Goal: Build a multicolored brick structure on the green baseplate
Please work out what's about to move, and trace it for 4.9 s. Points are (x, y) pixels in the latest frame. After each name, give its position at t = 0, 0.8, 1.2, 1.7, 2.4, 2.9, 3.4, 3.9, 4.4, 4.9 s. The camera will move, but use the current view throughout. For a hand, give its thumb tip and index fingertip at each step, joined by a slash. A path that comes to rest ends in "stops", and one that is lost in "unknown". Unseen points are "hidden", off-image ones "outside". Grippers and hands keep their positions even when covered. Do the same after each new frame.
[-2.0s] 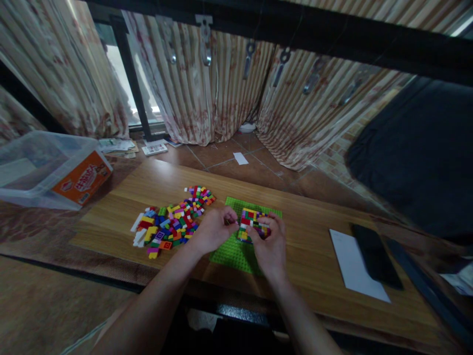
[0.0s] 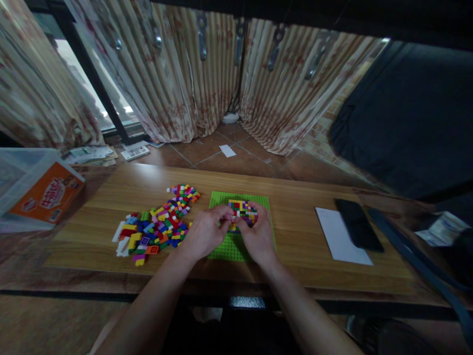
small orange brick: hidden hidden hidden hidden (228, 215) (238, 214) (227, 219) (228, 219) (227, 218) hidden
left hand: (230, 220)/(234, 221) (230, 221)/(235, 220) (189, 223)/(190, 221) (193, 224)/(197, 227) (231, 216)/(228, 215) (228, 211)/(226, 214) (222, 221)/(226, 226) stops
right hand: (238, 216)/(248, 204) (236, 216)/(247, 203) (243, 215)/(251, 205) (247, 215)/(253, 207) (231, 218)/(228, 218) (241, 214)/(235, 215) (229, 222)/(225, 222) (229, 220)/(228, 221) (230, 216)/(234, 207) (230, 216)/(231, 204)

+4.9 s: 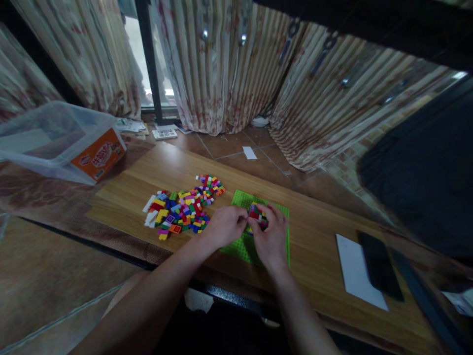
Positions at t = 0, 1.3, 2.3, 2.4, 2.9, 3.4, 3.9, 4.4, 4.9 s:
left hand: (245, 221)/(247, 228) (252, 211)/(252, 209) (251, 226)/(252, 211) (251, 226)/(253, 211) (249, 225)/(252, 211) (250, 223)/(253, 215) (248, 222)/(253, 212) (213, 188)/(215, 182) (205, 185)/(210, 184)
right hand: (252, 216)/(255, 206) (284, 221)/(278, 217) (276, 232)/(273, 234) (275, 230)/(273, 232) (274, 227)/(277, 230) (273, 226)/(276, 230) (280, 217)/(277, 225) (273, 222)/(271, 224) (274, 223)/(269, 224)

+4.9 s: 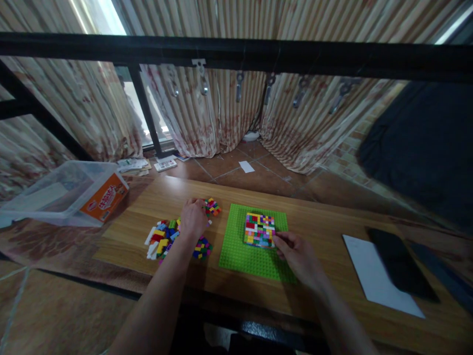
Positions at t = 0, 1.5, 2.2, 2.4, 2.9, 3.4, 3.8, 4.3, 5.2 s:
red brick: hidden (261, 239) (258, 240) (259, 241) (183, 198) (155, 214) (168, 221) hidden hidden
left hand: (202, 209)/(208, 207) (267, 235)/(262, 235) (264, 238)/(260, 242) (265, 239)/(261, 241) (185, 198)/(184, 193) (158, 213)/(160, 207) (172, 226)/(179, 222) (187, 222)/(194, 217) (200, 214)/(204, 217)
right hand: (272, 236)/(270, 238) (263, 228)/(261, 224) (264, 226)/(258, 237) (264, 224)/(259, 235) (217, 231)/(222, 245) (210, 223)/(213, 228) (189, 229)/(189, 224) (201, 215)/(199, 220) (196, 208)/(201, 218)

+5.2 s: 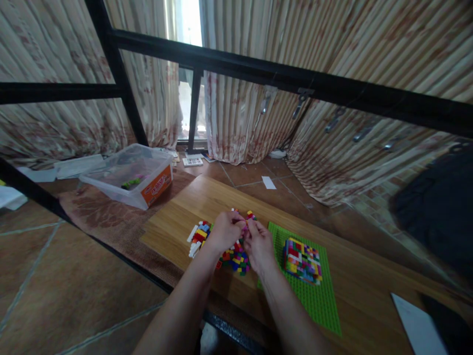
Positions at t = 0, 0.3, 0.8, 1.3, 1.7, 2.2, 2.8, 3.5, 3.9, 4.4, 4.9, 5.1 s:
small yellow brick: hidden hidden hidden hidden hidden hidden hidden hidden (248, 239) (299, 261) (309, 271) (310, 269)
small yellow brick: hidden hidden hidden hidden hidden hidden hidden hidden (252, 238) (303, 253) (312, 261) (334, 258)
left hand: (244, 224)/(248, 228) (231, 227)/(234, 234) (225, 223)/(229, 230) (191, 217)/(194, 220) (189, 221)/(194, 227) (198, 226)/(203, 234) (200, 224)/(204, 230) (201, 220)/(204, 228) (252, 230)/(251, 233) (306, 256)/(302, 257) (321, 265)/(309, 265) (319, 263)/(309, 259)
right hand: (248, 218)/(246, 228) (247, 228)/(246, 237) (259, 218)/(256, 213) (251, 223)/(242, 222) (207, 230)/(204, 224) (215, 230)/(210, 227) (217, 228)/(214, 228) (207, 249)/(209, 240) (244, 243)/(243, 233) (301, 259)/(300, 249) (314, 257)/(307, 263) (342, 255)/(332, 258)

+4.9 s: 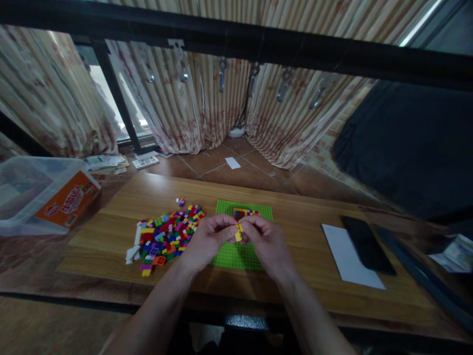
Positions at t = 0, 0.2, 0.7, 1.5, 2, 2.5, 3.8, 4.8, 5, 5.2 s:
small yellow brick: (238, 237) (240, 234) (247, 233) hidden hidden hidden (239, 234) stops
small yellow brick: (239, 227) (255, 218) (289, 219) hidden hidden hidden (252, 226) (245, 228) (245, 231) (246, 233)
left hand: (243, 228)/(240, 231) (244, 226)/(241, 225) (243, 235)/(246, 235) (252, 234)/(255, 236) (251, 232)/(254, 236) (246, 230)/(250, 235) (234, 223)/(240, 223) (241, 228)/(245, 228) (241, 231)/(244, 231) (241, 233)/(243, 233)
right hand: (239, 223)/(237, 230) (258, 213)/(255, 218) (287, 208)/(284, 213) (262, 220)/(265, 229) (255, 233)/(260, 237) (254, 232)/(259, 236) (248, 230)/(248, 228) (245, 230)/(240, 229) (250, 227)/(247, 226) (260, 220)/(256, 220)

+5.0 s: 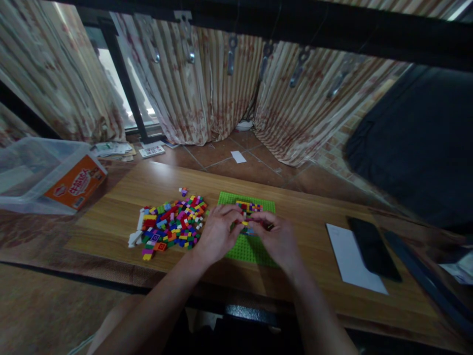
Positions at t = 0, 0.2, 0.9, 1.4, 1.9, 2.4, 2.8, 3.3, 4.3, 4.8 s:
small pink brick: hidden hidden hidden hidden hidden (188, 206) (251, 230) (256, 231) (259, 225) (261, 224)
left hand: (242, 224)/(245, 224) (241, 226)/(244, 226) (242, 226)/(242, 227) (242, 228)/(244, 229) (177, 210)/(178, 207) (190, 209)/(189, 211) (251, 234)/(250, 239) (253, 233)/(255, 238) (248, 241)/(255, 225) (248, 240)/(255, 224)
right hand: (251, 221)/(249, 220) (262, 214)/(257, 214) (250, 220)/(260, 209) (247, 221)/(258, 210) (255, 215)/(262, 211) (270, 210)/(271, 207) (250, 234)/(245, 231) (260, 231)/(256, 233) (255, 227)/(262, 228) (262, 221)/(264, 228)

